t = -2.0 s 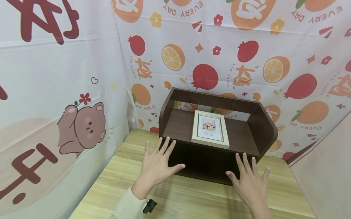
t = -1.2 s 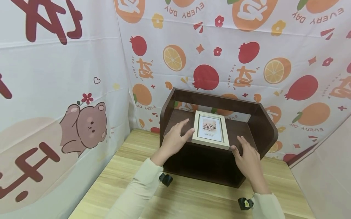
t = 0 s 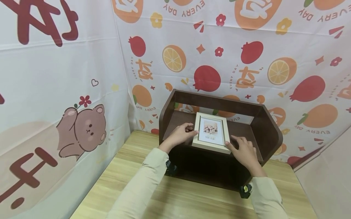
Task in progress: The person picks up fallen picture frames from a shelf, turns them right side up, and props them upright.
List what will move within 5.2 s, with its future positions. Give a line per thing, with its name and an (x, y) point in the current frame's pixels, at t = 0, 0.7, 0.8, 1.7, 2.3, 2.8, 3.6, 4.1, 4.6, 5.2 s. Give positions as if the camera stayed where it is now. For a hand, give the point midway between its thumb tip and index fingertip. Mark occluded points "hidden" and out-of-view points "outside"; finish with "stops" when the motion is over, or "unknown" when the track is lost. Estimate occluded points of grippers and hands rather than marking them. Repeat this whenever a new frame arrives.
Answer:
cream wooden picture frame: (211, 131) (211, 132) (211, 132) (213, 131) (213, 128) (212, 123) (216, 122) (217, 120) stops

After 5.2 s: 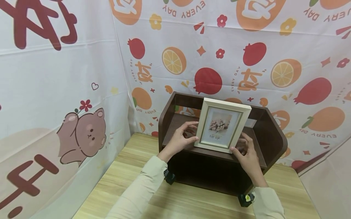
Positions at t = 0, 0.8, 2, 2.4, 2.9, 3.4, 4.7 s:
cream wooden picture frame: (220, 125) (222, 128) (223, 127) (225, 127) (228, 128) stops
left hand: (189, 131) (189, 133) (192, 138) (194, 139) (197, 142) stops
right hand: (228, 141) (229, 143) (230, 139) (231, 138) (232, 136) (233, 135) (220, 117)

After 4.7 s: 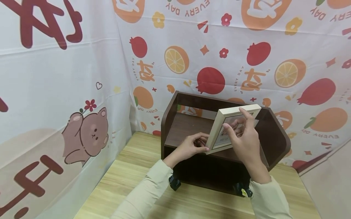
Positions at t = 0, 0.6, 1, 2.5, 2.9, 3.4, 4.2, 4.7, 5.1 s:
cream wooden picture frame: (231, 128) (231, 127) (233, 130) (242, 133) (245, 134) stops
left hand: (202, 144) (201, 143) (202, 146) (217, 154) (220, 155) (222, 156) (226, 155) stops
right hand: (223, 118) (217, 117) (217, 121) (236, 128) (237, 129) (239, 128) (244, 127) stops

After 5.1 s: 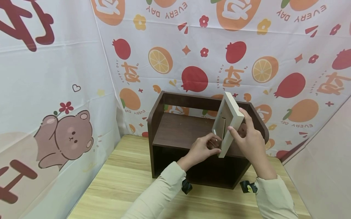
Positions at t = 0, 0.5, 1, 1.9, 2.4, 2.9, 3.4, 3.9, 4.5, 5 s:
cream wooden picture frame: (228, 125) (227, 124) (224, 124) (217, 124) (216, 123) (216, 124) (215, 124) (217, 124) stops
left hand: (213, 147) (210, 145) (203, 144) (191, 141) (191, 141) (191, 140) (190, 138) (190, 135) (190, 133) (190, 131)
right hand: (226, 119) (224, 118) (220, 118) (206, 118) (205, 118) (205, 118) (205, 116) (205, 115) (204, 113) (203, 112)

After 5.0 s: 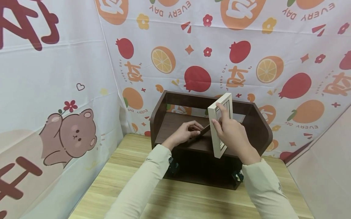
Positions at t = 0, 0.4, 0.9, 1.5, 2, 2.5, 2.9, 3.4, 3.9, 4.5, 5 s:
left hand: (193, 131) (191, 130) (199, 139) (207, 146) (208, 146) (206, 145) (202, 144) (196, 143) (192, 141) (188, 139) (186, 136)
right hand: (206, 112) (205, 113) (206, 113) (206, 113) (205, 113) (203, 114) (201, 111) (205, 104) (217, 103) (226, 104) (225, 104)

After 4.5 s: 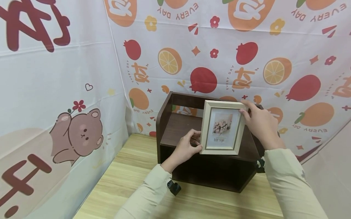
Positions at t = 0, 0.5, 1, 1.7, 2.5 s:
left hand: (194, 140) (192, 137) (191, 135) stops

